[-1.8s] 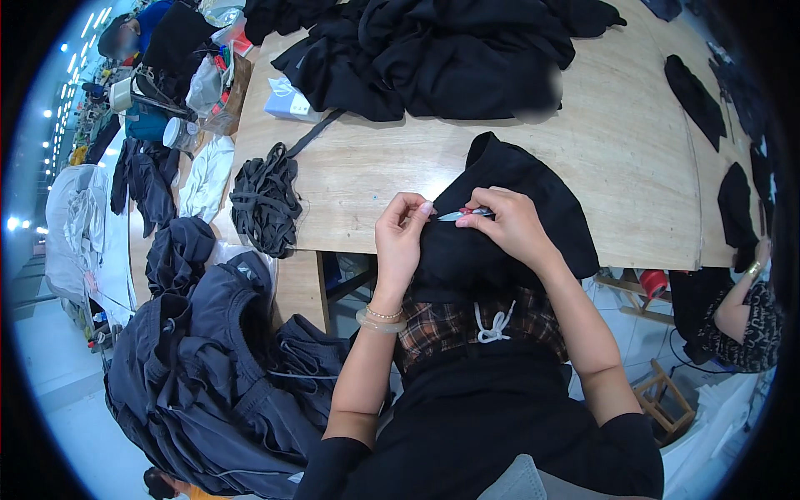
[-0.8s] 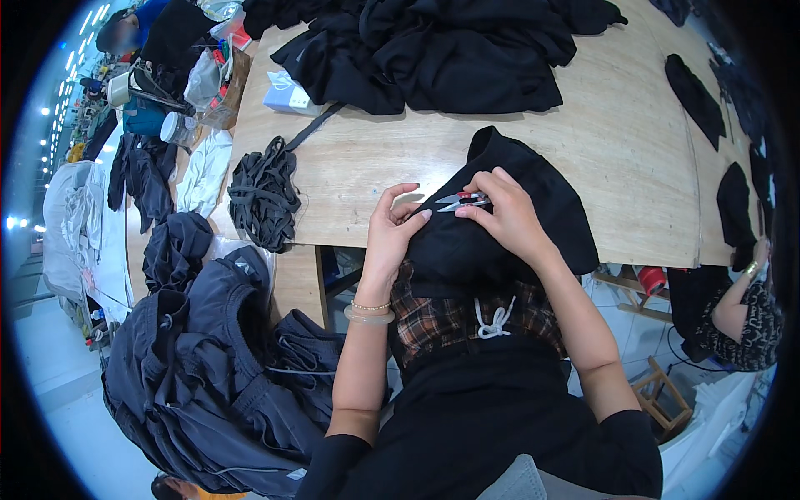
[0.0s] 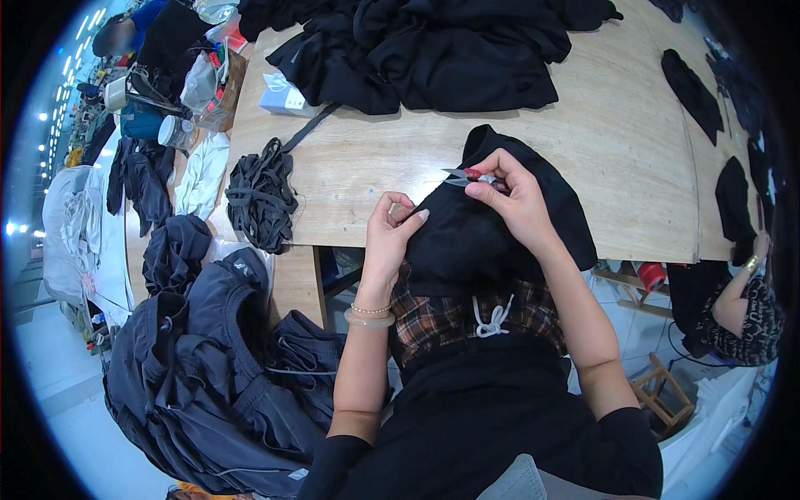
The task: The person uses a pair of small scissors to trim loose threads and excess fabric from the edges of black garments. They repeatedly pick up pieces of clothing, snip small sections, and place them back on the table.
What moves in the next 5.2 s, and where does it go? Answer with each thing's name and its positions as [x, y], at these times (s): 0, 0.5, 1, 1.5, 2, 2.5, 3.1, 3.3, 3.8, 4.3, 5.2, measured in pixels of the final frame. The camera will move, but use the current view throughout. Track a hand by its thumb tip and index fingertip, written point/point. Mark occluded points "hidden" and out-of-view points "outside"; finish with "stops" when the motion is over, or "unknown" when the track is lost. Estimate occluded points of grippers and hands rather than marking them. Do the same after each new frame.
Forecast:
small red thread snips: [472, 179] [477, 193] [472, 195] [466, 205] [454, 207] [459, 197] [454, 193] [452, 194] [455, 189] [460, 190] [470, 197]
left hand: [426, 214]/[412, 203] [426, 211]/[427, 199] [417, 205]/[412, 203] [415, 214]/[414, 209] [416, 203]/[415, 204] [385, 192]/[387, 194] [417, 202]/[406, 183] [419, 203]/[407, 184] [421, 202]/[422, 197] [421, 199]/[424, 196] [418, 198]/[428, 193]
right hand: [464, 190]/[475, 183] [468, 204]/[482, 195] [462, 206]/[478, 196] [458, 213]/[475, 203] [447, 215]/[464, 204] [451, 208]/[469, 197] [449, 206]/[466, 189] [446, 207]/[465, 191] [446, 201]/[462, 189] [449, 205]/[469, 187] [466, 205]/[481, 195]

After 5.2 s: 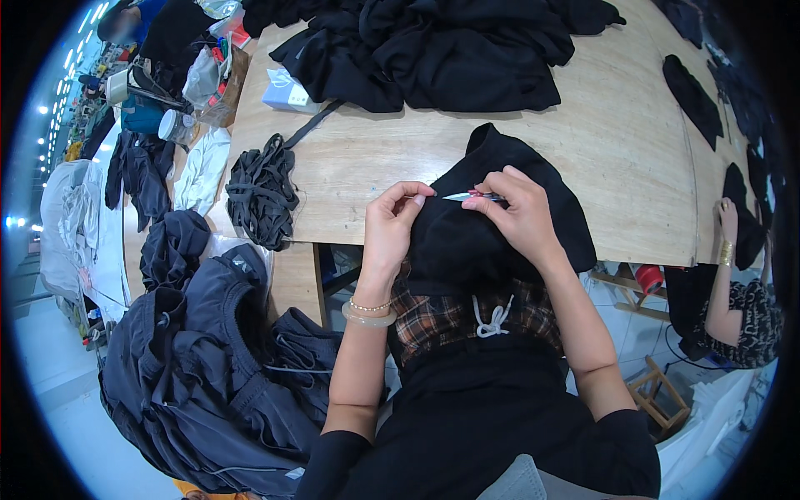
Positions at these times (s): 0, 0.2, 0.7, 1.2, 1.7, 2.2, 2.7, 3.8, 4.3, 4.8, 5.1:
small red thread snips: [472, 196] [466, 195] [460, 197] [464, 186] [475, 174] [467, 189] [480, 156] [447, 158] [454, 192] [477, 160] [508, 157]
left hand: [421, 196]/[430, 192] [422, 194]/[431, 190] [423, 194]/[433, 188] [431, 198]/[419, 164] [433, 202]/[420, 168] [433, 201]/[419, 169] [429, 200]/[424, 185] [414, 195]/[412, 195] [410, 192]/[412, 197] [384, 183]/[392, 186] [442, 184]/[434, 160]
right hand: [468, 204]/[484, 194] [459, 205]/[480, 197] [449, 203]/[475, 200] [446, 198]/[454, 181] [466, 187]/[477, 167] [464, 205]/[471, 180] [470, 168]/[475, 157] [442, 173]/[451, 163] [454, 203]/[465, 187] [473, 168]/[480, 160] [487, 167]/[503, 179]

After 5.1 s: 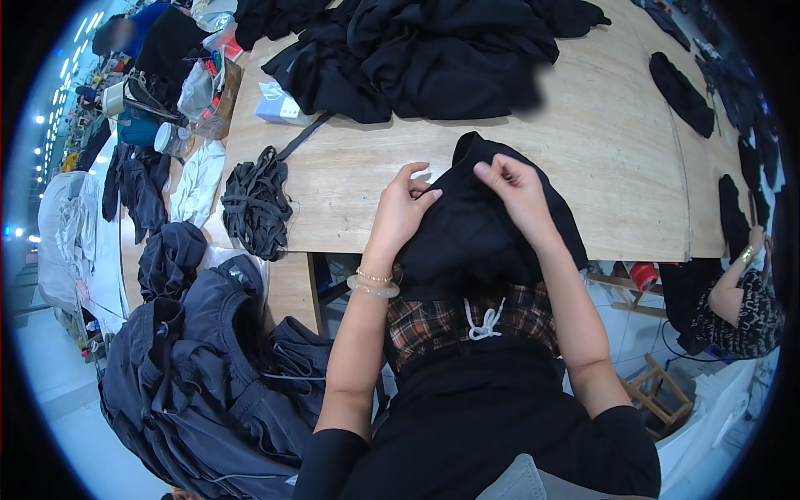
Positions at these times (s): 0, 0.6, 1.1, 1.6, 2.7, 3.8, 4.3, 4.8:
small red thread snips: [494, 162] [552, 156] [469, 191] [483, 181] [459, 159] [470, 213] [447, 209] [453, 205]
left hand: [431, 191]/[423, 168] [438, 198]/[437, 173] [441, 198]/[436, 167] [439, 196]/[437, 172] [431, 219]/[434, 211] [430, 208]/[434, 207] [414, 207]/[415, 201] [406, 212]/[414, 210]
right hand: [474, 173]/[490, 183] [517, 152]/[512, 159] [470, 186]/[461, 176] [454, 188]/[461, 175] [443, 166]/[442, 161] [458, 218]/[472, 228] [447, 209]/[449, 222] [454, 214]/[460, 211]

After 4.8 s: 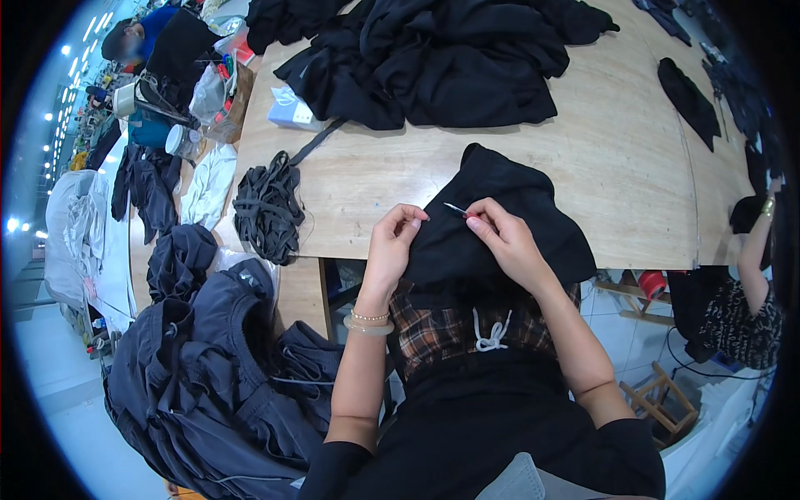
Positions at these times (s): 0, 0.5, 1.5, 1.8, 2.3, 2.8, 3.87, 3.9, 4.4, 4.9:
small red thread snips: [465, 214] [460, 226] [461, 224] [458, 222] [480, 155] [579, 129] [547, 173] [546, 173] [547, 174] [555, 175]
left hand: [418, 220]/[426, 218] [419, 220]/[424, 217] [417, 217]/[412, 201] [418, 217]/[412, 200] [426, 220]/[420, 200] [411, 189]/[424, 167] [517, 207]/[511, 198] [513, 202]/[507, 197] [507, 202]/[502, 195] [502, 203]/[498, 197]
right hand: [467, 223]/[472, 219] [457, 233]/[464, 219] [457, 234]/[463, 218] [456, 233]/[462, 217] [470, 173]/[474, 165] [570, 137]/[569, 126] [558, 170]/[544, 169] [557, 170]/[543, 169] [556, 168]/[543, 169] [552, 180]/[555, 177]

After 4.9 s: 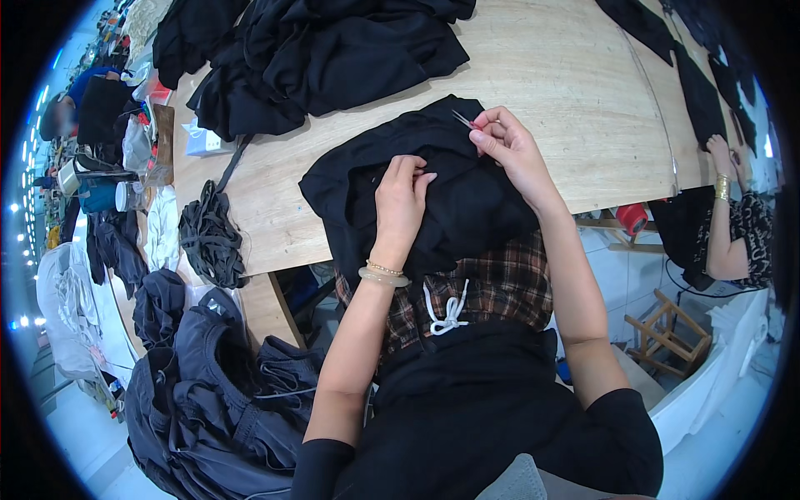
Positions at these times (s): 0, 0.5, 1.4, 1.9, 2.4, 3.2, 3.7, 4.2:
small red thread snips: [474, 126] [467, 145] [435, 153] [444, 150] [438, 155] [465, 154] [453, 164] [469, 146]
left hand: [427, 171]/[421, 166] [415, 161]/[415, 163] [414, 158]/[412, 161] [413, 157]/[411, 161] [414, 157]/[411, 162] [426, 175]/[424, 172] [415, 172]/[418, 171] [432, 180]/[426, 176]
right hand: [470, 133]/[476, 128] [462, 154]/[472, 141] [442, 155]/[437, 143] [451, 156]/[451, 143] [444, 156]/[449, 144] [460, 167]/[465, 149] [453, 171]/[459, 158] [463, 155]/[472, 143]

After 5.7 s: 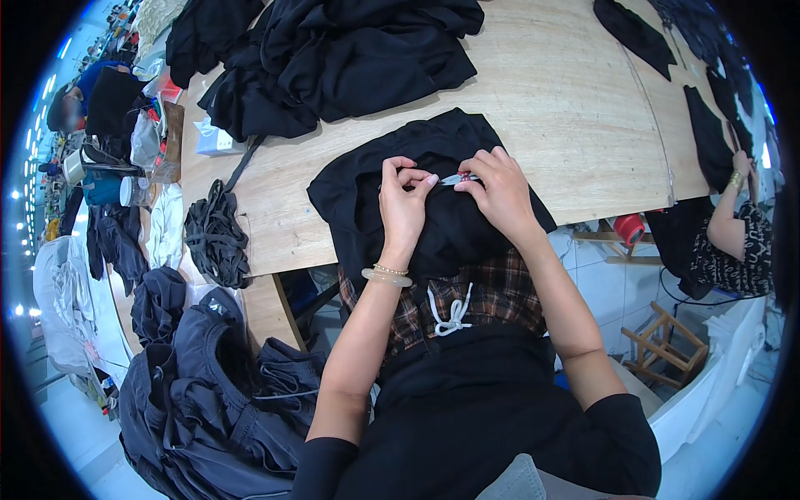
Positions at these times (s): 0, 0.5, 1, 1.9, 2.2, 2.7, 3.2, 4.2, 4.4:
small red thread snips: [464, 177] [473, 166] [471, 139] [467, 140] [465, 140] [467, 141] [465, 142] [453, 172] [447, 183]
left hand: [432, 177]/[413, 166] [443, 198]/[433, 186] [423, 202]/[409, 183] [416, 196]/[406, 199] [409, 187]/[397, 184] [411, 185]/[401, 187] [404, 186]/[395, 186] [410, 188]/[407, 186] [410, 187]/[407, 186]
right hand: [459, 185]/[466, 175] [471, 171]/[479, 161] [479, 131]/[465, 131] [477, 134]/[462, 138] [475, 133]/[462, 138] [477, 133]/[462, 138] [477, 133]/[461, 138] [448, 176]/[454, 170] [444, 190]/[454, 180]

